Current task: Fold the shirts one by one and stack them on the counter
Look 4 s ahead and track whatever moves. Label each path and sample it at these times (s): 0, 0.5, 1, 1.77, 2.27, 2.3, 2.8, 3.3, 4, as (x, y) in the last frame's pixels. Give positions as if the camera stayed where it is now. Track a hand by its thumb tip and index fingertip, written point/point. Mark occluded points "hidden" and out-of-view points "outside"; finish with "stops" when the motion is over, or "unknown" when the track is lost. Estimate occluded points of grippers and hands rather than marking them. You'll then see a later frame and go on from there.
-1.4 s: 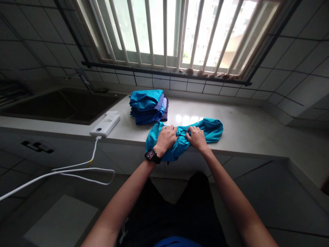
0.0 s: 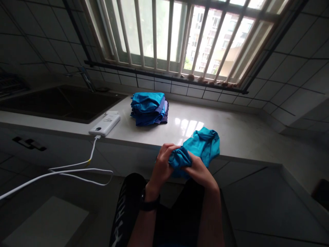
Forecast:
teal T-shirt with white print: (195, 150) (183, 157) (175, 164) (185, 145) (183, 142) stops
left hand: (175, 157)/(178, 148) (172, 153)/(168, 155) (160, 128)/(153, 140) (179, 116)/(178, 113) (181, 130)/(183, 126) stops
right hand: (180, 167)/(177, 156) (199, 156)/(192, 149) (193, 144)/(192, 138) (204, 121)/(206, 111) (196, 129)/(198, 126) (195, 128)/(197, 125) (190, 124)/(192, 120) (228, 138)/(232, 138) (220, 126)/(221, 124)

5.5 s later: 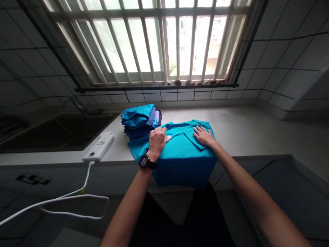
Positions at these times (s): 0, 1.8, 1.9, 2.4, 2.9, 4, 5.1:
teal T-shirt with white print: (179, 150) (181, 149) (180, 149) (182, 149) (183, 151) (187, 152) (190, 147)
right hand: (193, 133)/(193, 127) (193, 134)/(192, 128) (194, 134)/(193, 128) (203, 127)/(206, 121) (204, 128)/(208, 120) (208, 141)/(200, 137) (211, 154)/(202, 147)

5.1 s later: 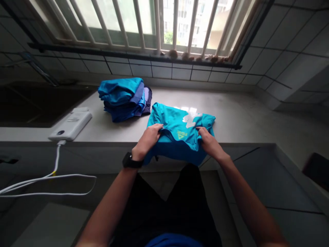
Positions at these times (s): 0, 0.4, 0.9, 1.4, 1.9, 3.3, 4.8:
teal T-shirt with white print: (180, 132) (182, 126) (181, 126) (181, 120) (182, 122) (189, 123) (181, 121)
left hand: (160, 132)/(166, 128) (163, 116)/(168, 114) (164, 119)/(165, 118) (163, 108)/(166, 107) (167, 134)/(164, 135) (173, 126)/(167, 118) (180, 132)/(181, 123)
right hand: (201, 140)/(193, 133) (196, 119)/(191, 117) (201, 120)/(199, 116) (197, 107)/(196, 107) (215, 135)/(206, 130) (197, 119)/(201, 118) (195, 122)/(198, 118)

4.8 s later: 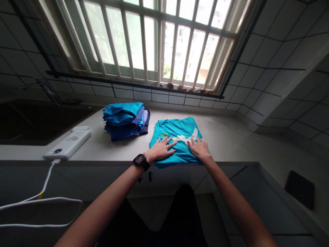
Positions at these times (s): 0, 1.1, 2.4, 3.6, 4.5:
teal T-shirt with white print: (176, 141) (180, 144) (177, 140) (172, 150) (181, 145)
left hand: (175, 151)/(177, 142) (159, 137)/(163, 131) (170, 143)/(170, 136) (152, 164)/(164, 156) (174, 142)/(175, 136)
right hand: (189, 142)/(192, 137) (204, 143)/(201, 135) (187, 139)/(190, 135) (182, 167)/(172, 161) (192, 147)/(196, 140)

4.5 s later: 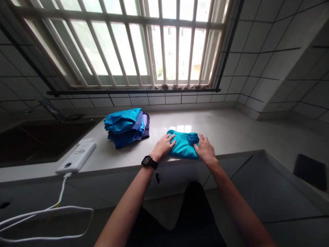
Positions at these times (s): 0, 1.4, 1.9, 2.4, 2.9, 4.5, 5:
teal T-shirt with white print: (184, 144) (127, 115) (128, 114) (125, 117) (125, 117) hidden (125, 117)
left hand: (176, 142)/(176, 136) (127, 117)/(122, 116) (127, 122)/(125, 115) (130, 135)/(123, 126) (130, 138)/(111, 135) unknown
right hand: (194, 144)/(198, 137) (134, 123)/(131, 115) (129, 133)/(124, 121) (126, 176)/(124, 167) (122, 203)/(120, 198) (151, 173)/(149, 170) (144, 138)/(148, 130)

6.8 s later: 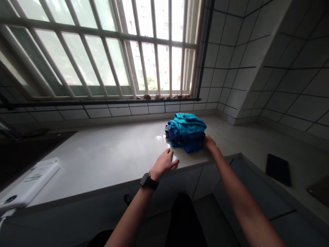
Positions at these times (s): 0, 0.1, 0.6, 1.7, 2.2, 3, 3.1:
teal T-shirt with white print: (188, 124) (188, 125) (187, 124) (204, 121) (204, 122) (183, 102) (175, 101)
stack of folded blue and purple shirts: (187, 139) (186, 139) (186, 137) (203, 134) (203, 134) (197, 132) (197, 132)
right hand: (203, 140)/(201, 137) (205, 139)/(205, 131) (164, 138)/(161, 137) (187, 134)/(183, 133) (184, 127)/(181, 124) (188, 96)/(189, 93) (181, 96)/(182, 94)

